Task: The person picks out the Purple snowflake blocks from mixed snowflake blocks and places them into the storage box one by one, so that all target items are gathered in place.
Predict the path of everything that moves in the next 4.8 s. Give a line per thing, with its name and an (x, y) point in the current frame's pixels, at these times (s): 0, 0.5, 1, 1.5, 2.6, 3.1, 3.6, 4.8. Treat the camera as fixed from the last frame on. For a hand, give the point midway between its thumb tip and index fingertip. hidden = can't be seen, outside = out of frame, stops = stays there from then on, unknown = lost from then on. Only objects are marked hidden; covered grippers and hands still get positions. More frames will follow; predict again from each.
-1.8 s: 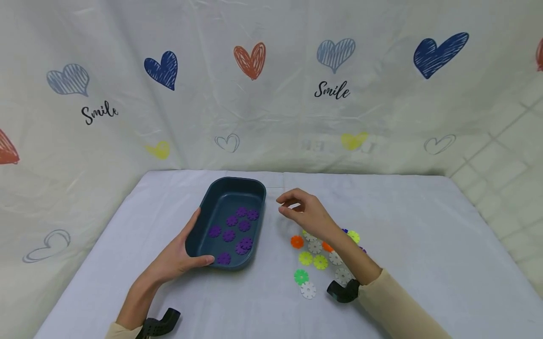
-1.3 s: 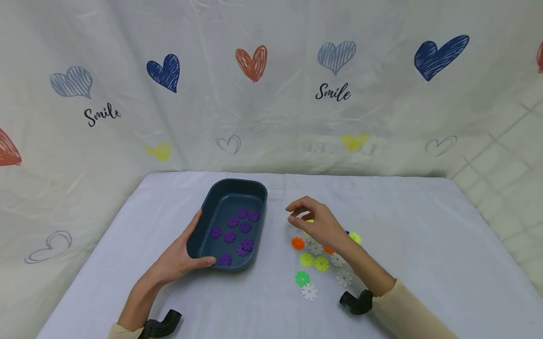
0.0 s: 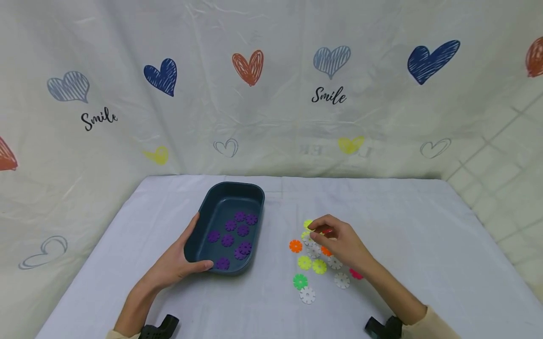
right hand: (318, 234) (327, 237) (333, 240) (342, 241) (361, 252) (363, 258) (361, 258) (358, 256)

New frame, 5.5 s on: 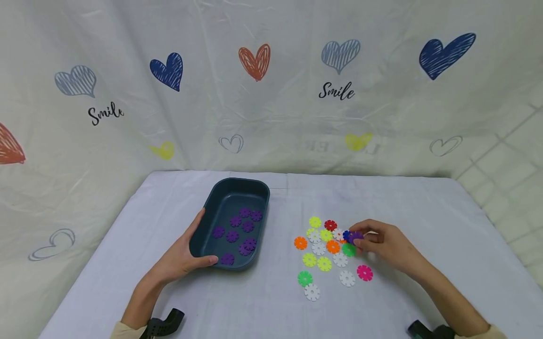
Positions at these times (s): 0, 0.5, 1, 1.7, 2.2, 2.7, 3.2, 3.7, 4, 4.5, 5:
purple snowflake block: (356, 237) (345, 230) (335, 229) (319, 224) (312, 222) (305, 219) (295, 217) (285, 213) (279, 208) (267, 207) (257, 205)
right hand: (359, 239) (349, 231) (338, 231) (325, 224) (319, 221) (313, 217) (303, 215) (291, 210) (285, 207) (273, 205) (263, 203)

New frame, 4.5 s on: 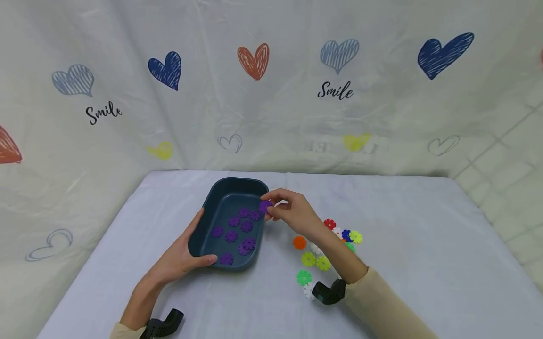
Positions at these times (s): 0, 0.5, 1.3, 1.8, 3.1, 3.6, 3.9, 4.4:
purple snowflake block: (266, 206) (256, 204) (238, 207) (232, 208) (218, 205) (221, 219) stops
right hand: (272, 205) (262, 203) (245, 206) (240, 207) (226, 204) (235, 198) (249, 195) (276, 197)

